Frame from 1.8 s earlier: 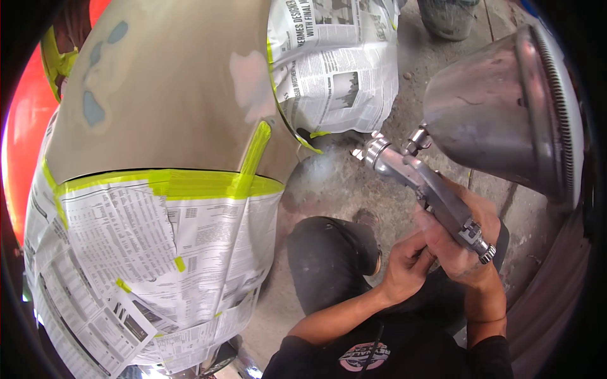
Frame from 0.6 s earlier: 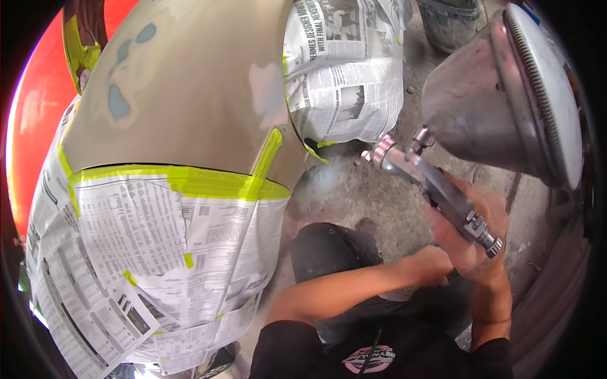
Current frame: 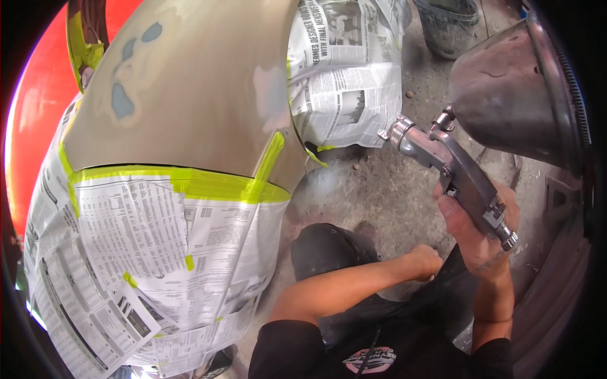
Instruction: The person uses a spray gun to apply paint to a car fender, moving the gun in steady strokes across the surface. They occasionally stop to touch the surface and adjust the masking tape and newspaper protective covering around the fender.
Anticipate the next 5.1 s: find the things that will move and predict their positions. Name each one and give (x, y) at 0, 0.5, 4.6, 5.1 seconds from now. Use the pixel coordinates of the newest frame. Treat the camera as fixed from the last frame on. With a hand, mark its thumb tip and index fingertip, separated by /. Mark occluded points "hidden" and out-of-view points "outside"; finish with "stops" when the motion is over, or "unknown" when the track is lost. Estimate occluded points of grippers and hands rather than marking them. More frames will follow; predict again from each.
metal spray gun with paint cup: (479, 114) (450, 130) (433, 152) (424, 152)
right hand: (441, 207)/(450, 168) (429, 229)/(430, 181) (403, 231)/(409, 196) (406, 229)/(409, 200)

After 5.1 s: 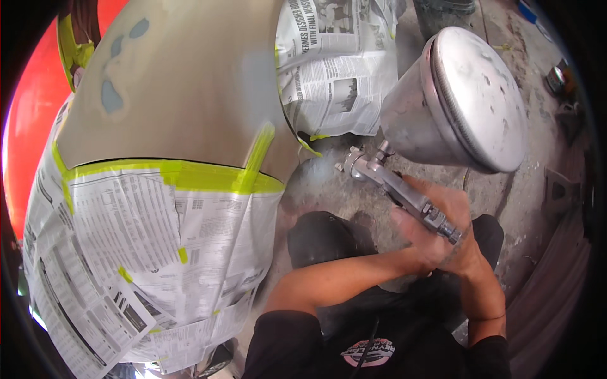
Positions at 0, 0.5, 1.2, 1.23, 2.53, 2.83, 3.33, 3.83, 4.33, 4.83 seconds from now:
metal spray gun with paint cup: (417, 137) (453, 105) (447, 86) (443, 89) (448, 86) (456, 87) (454, 89) (411, 132) (420, 112) (379, 17)
right hand: (400, 217)/(402, 186) (417, 190)/(424, 157) (413, 189)/(417, 149) (413, 191)/(417, 150) (418, 186)/(420, 148) (423, 182)/(426, 146) (422, 180)/(426, 146) (403, 210)/(406, 177) (407, 195)/(411, 163) (367, 174)/(366, 110)

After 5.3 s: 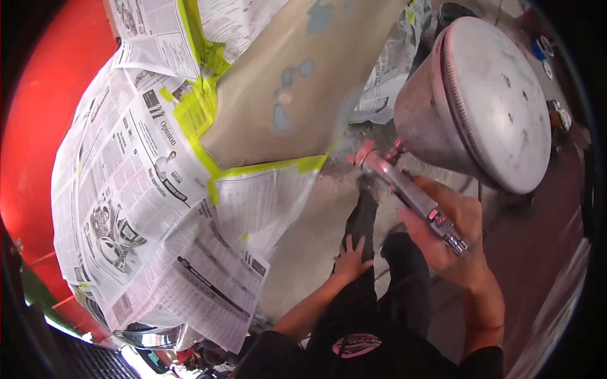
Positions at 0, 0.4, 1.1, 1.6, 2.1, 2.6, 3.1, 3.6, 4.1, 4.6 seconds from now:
metal spray gun with paint cup: (432, 137) (433, 144) (449, 121) (458, 105) (416, 144) (468, 97) (436, 125) (451, 136) (463, 126) (433, 160)
left hand: (371, 261)/(364, 237) (366, 278)/(363, 253) stops
right hand: (413, 214)/(416, 180) (407, 224)/(410, 186) (406, 224)/(416, 180) (417, 206)/(420, 169) (394, 234)/(396, 194) (420, 196)/(429, 158) (406, 220)/(407, 185) (412, 221)/(418, 189) (425, 205)/(427, 176) (409, 233)/(413, 206)

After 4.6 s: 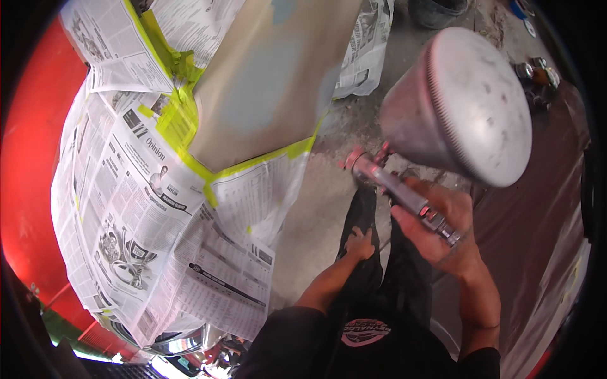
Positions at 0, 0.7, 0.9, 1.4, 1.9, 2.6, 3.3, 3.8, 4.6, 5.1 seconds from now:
metal spray gun with paint cup: (420, 139) (446, 128) (405, 156) (474, 108) (475, 31) outside outside hidden hidden outside
left hand: (372, 247)/(368, 228) (371, 247)/(369, 228) (373, 244)/(369, 225) (373, 247)/(370, 228) (371, 243)/(368, 225) (375, 230)/(368, 211) (402, 215)/(390, 199) (395, 204)/(385, 192) (393, 194)/(383, 186) (397, 192)/(388, 184)
right hand: (403, 213)/(404, 187) (417, 199)/(419, 171) (399, 221)/(402, 193) (433, 176)/(438, 149) (449, 109)/(452, 107) (462, 76)/(455, 55) (483, 48)/(464, 25) outside outside outside

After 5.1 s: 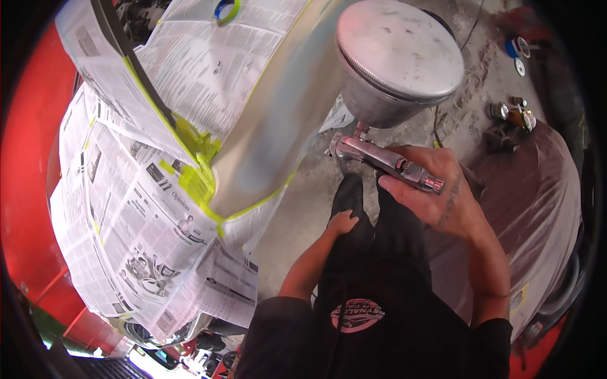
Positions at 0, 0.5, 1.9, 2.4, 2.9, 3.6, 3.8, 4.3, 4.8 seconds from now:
metal spray gun with paint cup: (382, 107) (471, 47) (404, 119) (467, 49) (434, 46) (421, 36) (430, 12) (426, 39) (452, 46)
right hand: (391, 177)/(389, 157) (447, 98)/(451, 107) (403, 173)/(400, 154) (445, 90)/(447, 83) (437, 106)/(436, 90) (431, 102)/(434, 84) (437, 71)/(437, 64) (433, 101)/(436, 81) (444, 84)/(445, 80)

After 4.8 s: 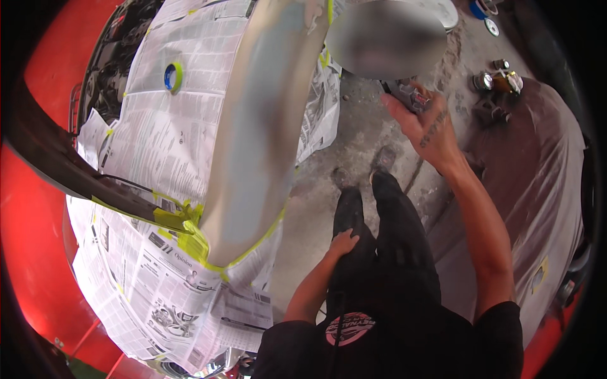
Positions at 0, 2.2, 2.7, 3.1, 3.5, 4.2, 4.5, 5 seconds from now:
metal spray gun with paint cup: (391, 52) (404, 79) (394, 89) (393, 86) (389, 91) (384, 100) (408, 70) (411, 10)
left hand: (358, 237)/(351, 228) (352, 244)/(344, 220) (353, 243)/(344, 219) (351, 243)/(344, 219) (351, 243)/(344, 218) (352, 241)/(346, 217) (354, 238)/(346, 217) (377, 209)/(366, 184)
right hand: (388, 104)/(394, 93) (401, 118)/(400, 107) (400, 126)/(397, 115) (398, 120)/(396, 110) (398, 131)/(396, 120) (401, 143)/(399, 131) (409, 111)/(410, 98) (412, 38)/(411, 35)

